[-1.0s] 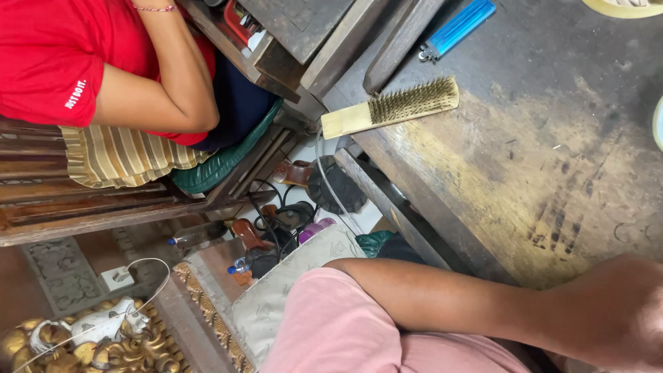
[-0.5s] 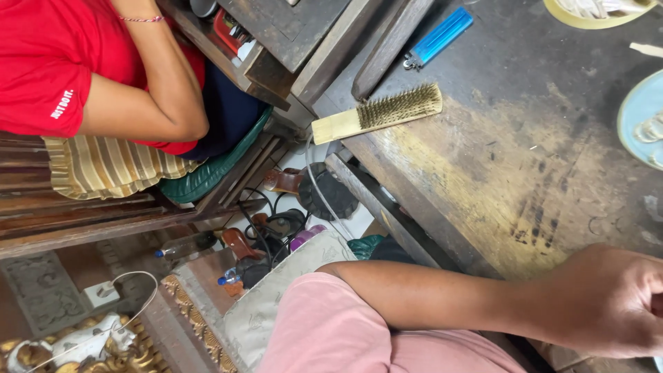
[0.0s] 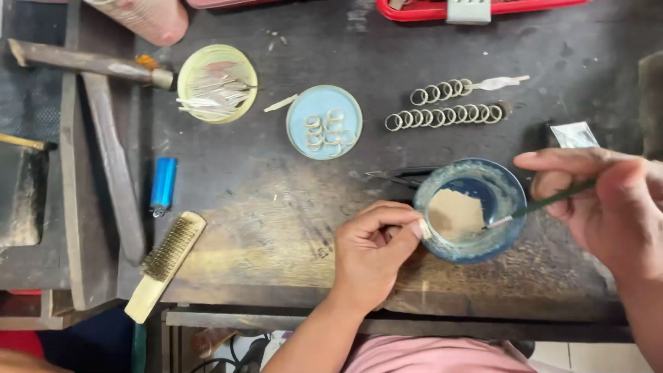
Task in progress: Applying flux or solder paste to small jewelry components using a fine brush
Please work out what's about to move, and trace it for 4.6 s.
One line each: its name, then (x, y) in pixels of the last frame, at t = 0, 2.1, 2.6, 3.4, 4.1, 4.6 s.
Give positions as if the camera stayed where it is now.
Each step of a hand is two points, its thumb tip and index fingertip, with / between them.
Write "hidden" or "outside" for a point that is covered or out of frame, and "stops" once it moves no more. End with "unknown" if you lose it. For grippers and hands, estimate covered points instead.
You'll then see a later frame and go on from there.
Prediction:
small silver ring: (424, 229) (444, 224) (448, 216) (441, 207) (443, 209) (446, 210)
thin green paintbrush: (575, 190) (531, 175) (554, 164) (550, 159) (590, 151) (601, 173)
left hand: (419, 225)/(419, 219) (440, 229)/(442, 218) (445, 220)/(446, 213) (436, 207)/(439, 203) stops
right hand: (619, 162)/(528, 161) (532, 162)/(526, 177) (519, 169)/(521, 170) (511, 156)/(513, 165) (510, 158)/(513, 160) (544, 177)/(544, 175)

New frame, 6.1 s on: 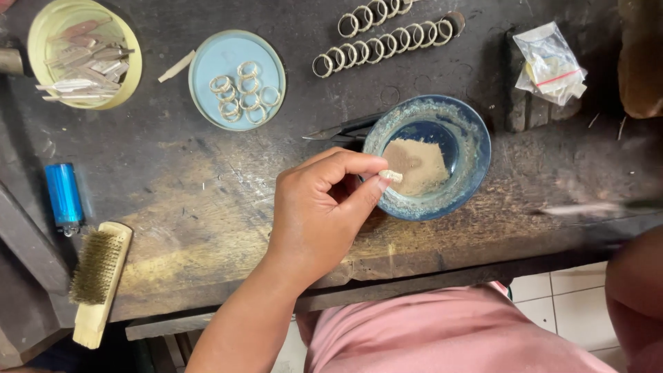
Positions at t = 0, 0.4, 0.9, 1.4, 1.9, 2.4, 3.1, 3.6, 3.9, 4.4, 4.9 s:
thin green paintbrush: hidden (645, 218) (527, 82) (535, 75) (544, 68) (534, 68) (528, 74) (564, 116) (569, 167) (560, 170) (558, 178)

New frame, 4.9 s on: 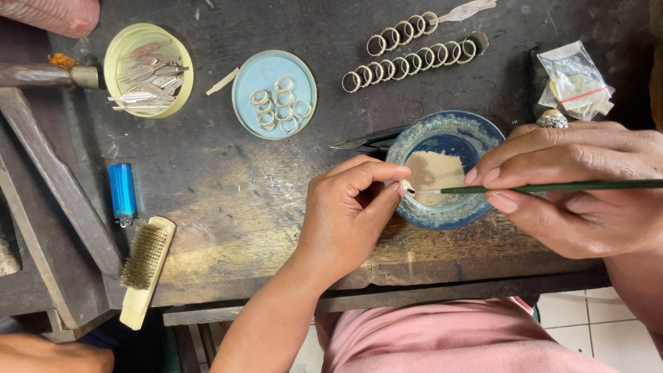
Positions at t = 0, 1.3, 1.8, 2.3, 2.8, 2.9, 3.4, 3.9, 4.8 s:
thin green paintbrush: (565, 186) (596, 72) (587, 74) (583, 161) (575, 182) (573, 184) (571, 192) (567, 195) (562, 203)
right hand: (488, 191)/(488, 178) (508, 110)/(505, 111) (503, 112)/(502, 115) (521, 172)/(506, 159) (493, 186)/(488, 173) (495, 190)/(490, 175) (494, 198)/(486, 181) (494, 199)/(486, 181) (491, 204)/(484, 188)

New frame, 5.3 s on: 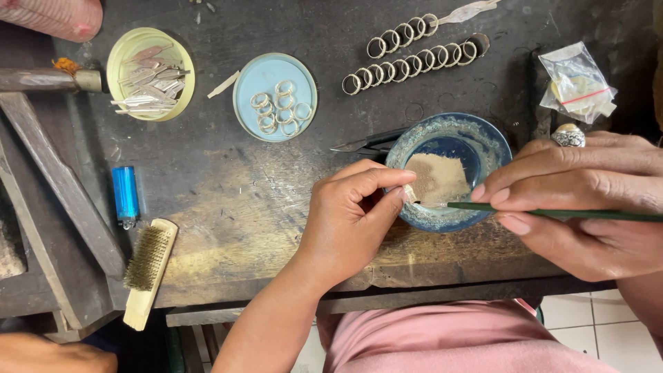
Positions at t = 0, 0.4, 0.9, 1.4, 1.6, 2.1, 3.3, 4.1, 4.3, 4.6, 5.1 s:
thin green paintbrush: (570, 213) (568, 209) (605, 103) (594, 83) (593, 84) (596, 85) (570, 204) (564, 208) (566, 214) (585, 133) (585, 93)
left hand: (403, 189)/(415, 178) (403, 192)/(418, 180) (404, 195)/(416, 180) (407, 197)/(417, 187) (408, 197)/(418, 187) (405, 198)/(416, 188) (411, 200)/(418, 191) (411, 198)/(418, 190) (413, 199)/(419, 190) (402, 195)/(412, 186) (409, 199)/(405, 203)
right hand: (497, 208)/(494, 194) (494, 207)/(490, 193) (538, 127)/(530, 120) (507, 116)/(504, 119) (505, 118)/(501, 118) (511, 119)/(505, 124) (502, 214)/(497, 194) (504, 214)/(498, 197) (507, 218)/(496, 200) (521, 148)/(514, 147) (509, 116)/(508, 122)

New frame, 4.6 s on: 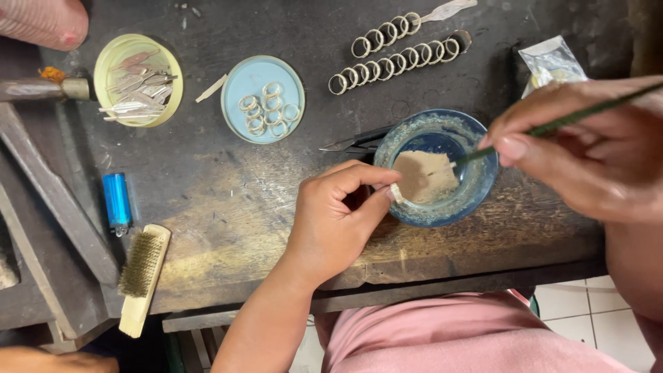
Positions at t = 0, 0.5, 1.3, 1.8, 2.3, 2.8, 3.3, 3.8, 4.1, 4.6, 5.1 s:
small silver ring: (397, 193) (401, 196) (402, 196) (401, 197) (402, 198) (400, 198) (401, 199) (403, 198) (399, 188) (384, 177) (377, 177)
thin green paintbrush: (559, 123) (560, 84) (546, 196) (541, 200) (542, 204) (543, 206) (543, 208) (562, 168) (576, 155) (608, 146) (593, 136)
left hand: (389, 191)/(398, 181) (397, 195)/(393, 198) (394, 195)/(392, 201) (394, 196)/(392, 203) (394, 196)/(392, 202) (393, 196)/(392, 202) (396, 197)/(393, 202) (398, 195)/(394, 200) (397, 186)/(392, 191) (381, 175)/(379, 176) (376, 175)/(373, 174)
right hand: (500, 140)/(494, 139) (489, 109)/(488, 116) (480, 199)/(474, 180) (475, 199)/(472, 183) (476, 202)/(473, 185) (478, 203)/(474, 187) (479, 205)/(474, 190) (493, 170)/(489, 159) (485, 159)/(490, 153) (504, 154)/(501, 153) (503, 155)/(500, 157)

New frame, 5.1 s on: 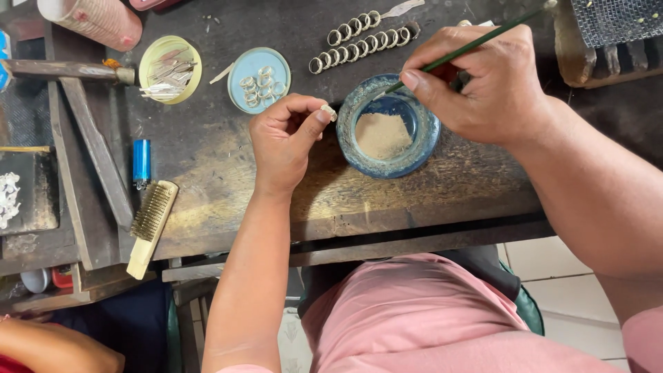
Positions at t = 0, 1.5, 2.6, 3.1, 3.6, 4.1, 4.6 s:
small silver ring: (328, 112) (333, 88) (343, 90) (346, 94) stops
thin green paintbrush: (466, 48) (482, 13) (465, 24) (458, 41) (486, 122) (459, 18) (468, 8)
left hand: (327, 109)/(325, 110) (329, 86)/(328, 81) (343, 94)/(339, 86) (344, 96)/(341, 90) (341, 102)/(341, 97) (345, 104)/(342, 97) (347, 102)/(343, 96)
right hand: (405, 70)/(407, 76) (422, 29)/(424, 26) (418, 61)/(426, 62) (412, 85)/(422, 85) (466, 112)/(469, 118) (418, 41)/(422, 49) (418, 51)/(418, 58)

